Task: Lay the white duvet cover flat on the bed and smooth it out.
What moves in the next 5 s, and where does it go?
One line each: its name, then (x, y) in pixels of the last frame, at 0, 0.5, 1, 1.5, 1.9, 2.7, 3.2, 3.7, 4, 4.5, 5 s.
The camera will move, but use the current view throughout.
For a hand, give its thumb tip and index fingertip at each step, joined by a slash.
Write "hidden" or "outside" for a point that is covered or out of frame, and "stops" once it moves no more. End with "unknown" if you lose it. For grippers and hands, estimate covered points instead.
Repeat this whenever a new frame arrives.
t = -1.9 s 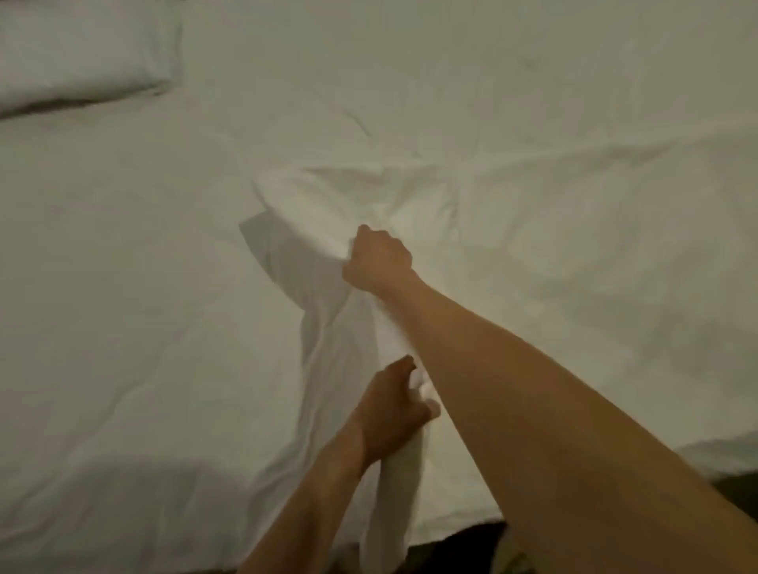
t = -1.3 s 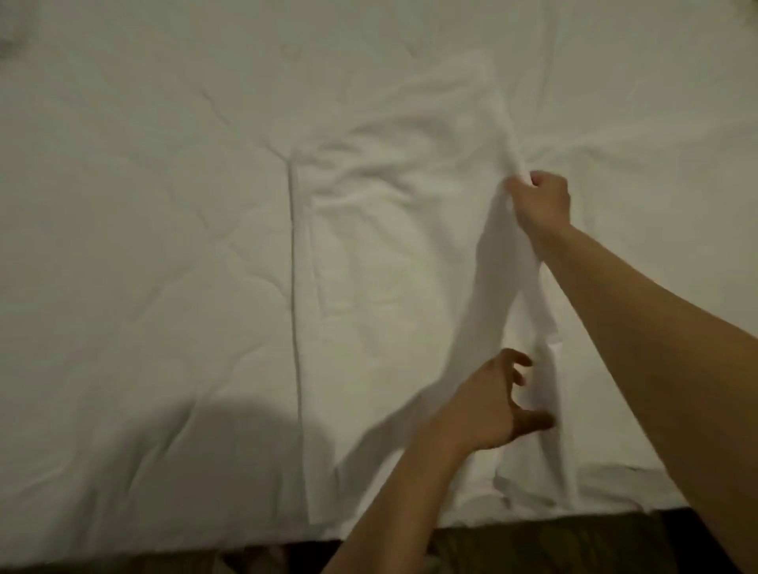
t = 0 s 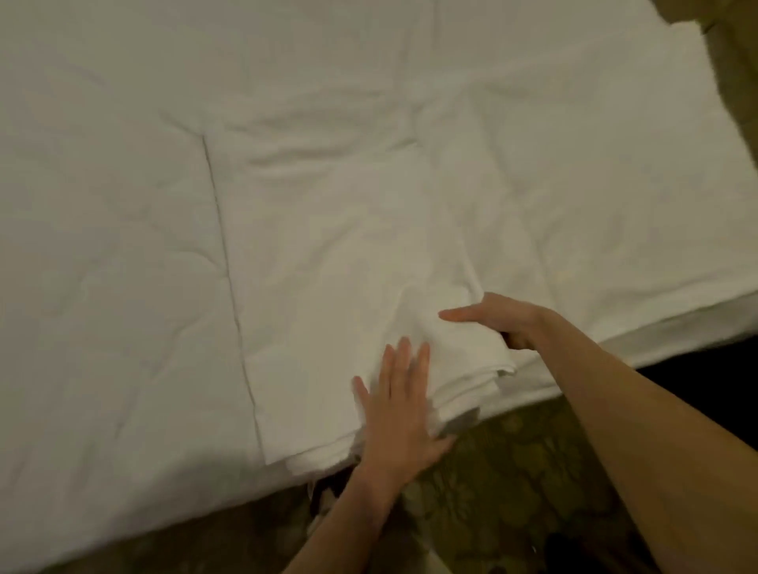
white duvet cover: (409, 260) (401, 269) (396, 264) (394, 252) (370, 231) (357, 218) (388, 244) (407, 254) (409, 250) (482, 217) (600, 140)
left hand: (456, 425)/(422, 343) (278, 460)/(293, 436) (261, 471)/(265, 465) (245, 253)/(250, 267) (242, 169)/(243, 175) (241, 125)/(238, 133) (276, 299)/(269, 303) (304, 441)/(290, 446) (281, 346)/(273, 347) unknown
right hand: (440, 318)/(441, 321) (456, 317)/(466, 319) (453, 337)/(474, 337) (413, 200)/(429, 209) (374, 105)/(382, 116) (376, 90)/(383, 97) (417, 242)/(425, 248) (457, 373)/(472, 372) (470, 341)/(485, 315) (292, 201)/(316, 154) (589, 15)/(589, 15)

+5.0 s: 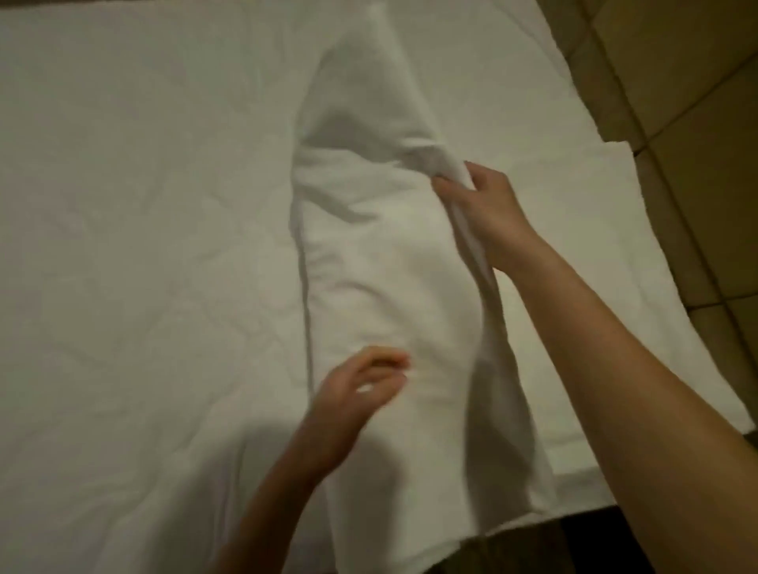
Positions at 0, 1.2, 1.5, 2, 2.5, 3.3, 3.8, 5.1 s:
white duvet cover: (444, 308) (490, 333) (478, 343) (419, 350) (425, 330) (415, 308) (362, 335) (261, 365)
left hand: (405, 391)/(409, 368) (415, 465)/(392, 453) (372, 469)/(351, 449) (287, 415)/(274, 416) (333, 223)/(319, 243) (324, 284)/(318, 285) (285, 345)/(283, 348) (131, 555)/(148, 567)
right hand: (431, 184)/(429, 186) (540, 449)/(545, 436) (527, 461)/(531, 446) (473, 392)/(475, 408) (490, 223)/(493, 226) (489, 238)/(510, 213) (292, 277)/(293, 284) (311, 470)/(344, 468)

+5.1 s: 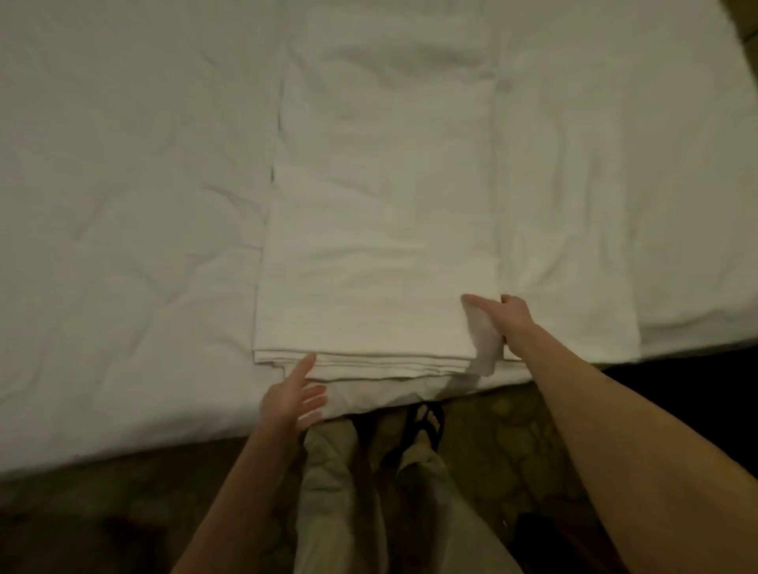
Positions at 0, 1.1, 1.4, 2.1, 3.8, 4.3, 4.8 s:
white duvet cover: (409, 207) (402, 206) (395, 202) (403, 210) (662, 142) (616, 215) (594, 211)
left hand: (314, 356)/(319, 374) (299, 176)/(292, 194) (307, 103)/(296, 108) (297, 207)/(262, 193) outside/(742, 204) (567, 185)/(503, 194) (538, 205)/(510, 207)
right hand: (464, 296)/(482, 304) (474, 180)/(493, 190) (483, 145)/(497, 136) (456, 208)/(453, 202) outside (679, 179)/(690, 191) (667, 222)/(650, 240)

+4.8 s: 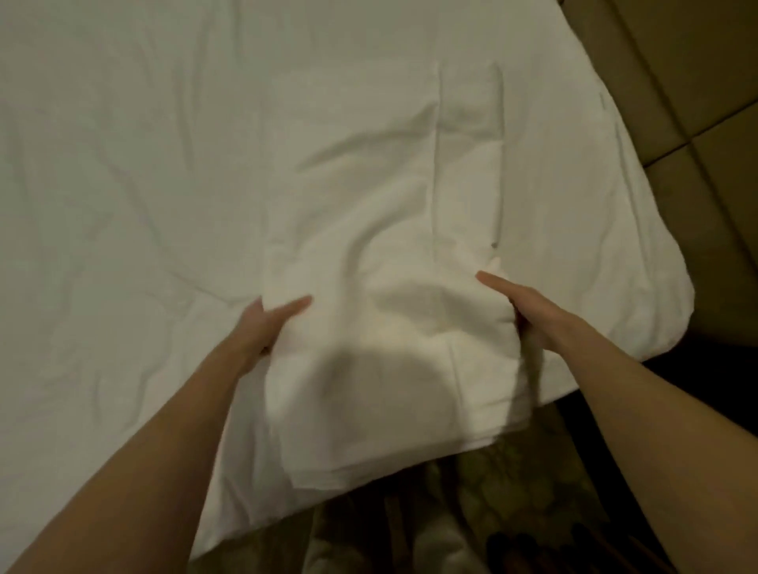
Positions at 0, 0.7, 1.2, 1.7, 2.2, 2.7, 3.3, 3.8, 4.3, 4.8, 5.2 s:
white duvet cover: (391, 278) (382, 298) (382, 277) (382, 263) (377, 254) (374, 327) (391, 393) (376, 404) (376, 404) (379, 402) (370, 406)
left hand: (312, 298)/(303, 293) (289, 280)/(287, 293) (306, 102)/(287, 129) (310, 90)/(304, 100) (308, 138)/(318, 100) (275, 241)/(281, 194) (264, 513)/(298, 474) (328, 410)/(325, 354) (332, 353)/(319, 309) (275, 463)/(267, 449) (325, 452)/(342, 451)
right hand: (471, 277)/(468, 293) (464, 274)/(471, 288) (455, 108)/(467, 117) (446, 105)/(475, 81) (353, 155)/(354, 132) (388, 237)/(374, 197) (415, 484)/(386, 442) (378, 374)/(378, 330) (355, 335)/(354, 297) (448, 325)/(458, 291) (319, 328)/(355, 312)

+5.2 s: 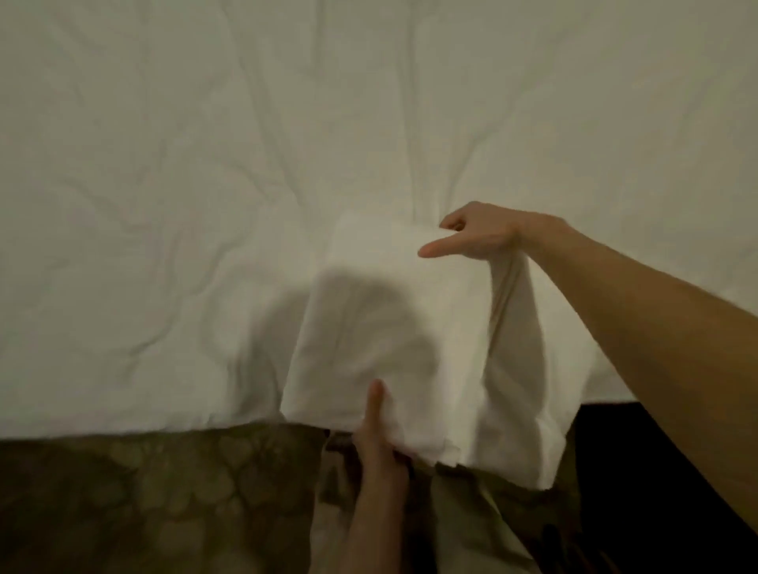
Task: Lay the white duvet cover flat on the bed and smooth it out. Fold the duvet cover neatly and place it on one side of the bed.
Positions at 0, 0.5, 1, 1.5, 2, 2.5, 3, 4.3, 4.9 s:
white duvet cover: (432, 349) (419, 364) hidden hidden hidden hidden hidden hidden outside
left hand: (382, 376)/(385, 383) (390, 412)/(387, 404) unknown
right hand: (416, 253)/(451, 251) (413, 283)/(415, 259) unknown

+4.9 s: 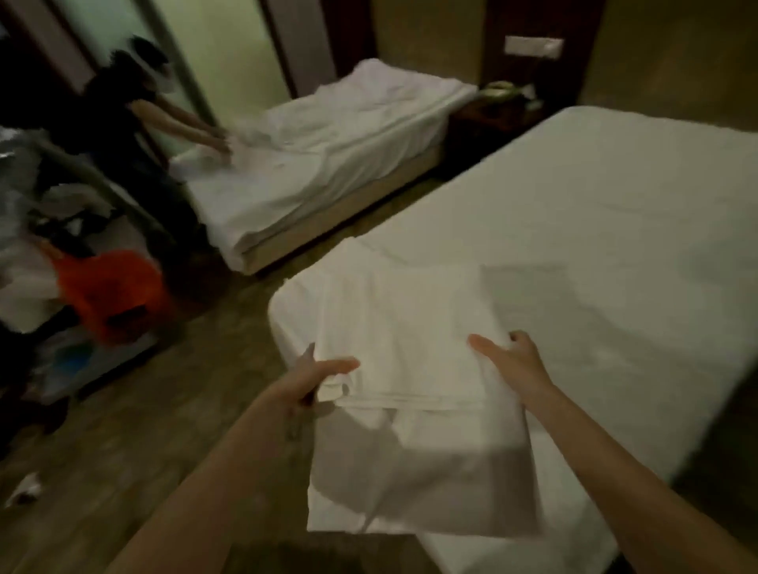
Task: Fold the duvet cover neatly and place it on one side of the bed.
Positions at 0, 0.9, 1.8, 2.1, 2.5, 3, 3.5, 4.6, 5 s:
white duvet cover: (417, 402) (497, 498) (493, 495) (508, 517) stops
stack of folded white linens: (343, 260) (343, 260) (343, 260) (343, 260) (343, 260) (342, 279) (342, 280) (410, 379) (401, 378)
left hand: (361, 366)/(352, 348) (476, 421)/(489, 414) (461, 447)/(458, 437) (423, 413)/(426, 406) (379, 313)/(382, 305) (333, 275)/(327, 260) (338, 267)/(329, 271) (396, 362)/(395, 362) (390, 362)/(393, 354)
right hand: (467, 335)/(491, 340) (584, 535)/(614, 556) (497, 512)/(534, 526) (445, 439)/(468, 430) (376, 315)/(394, 317) (351, 291)/(365, 299) (355, 289)/(367, 295) (441, 402)/(470, 419) (439, 387)/(466, 396)

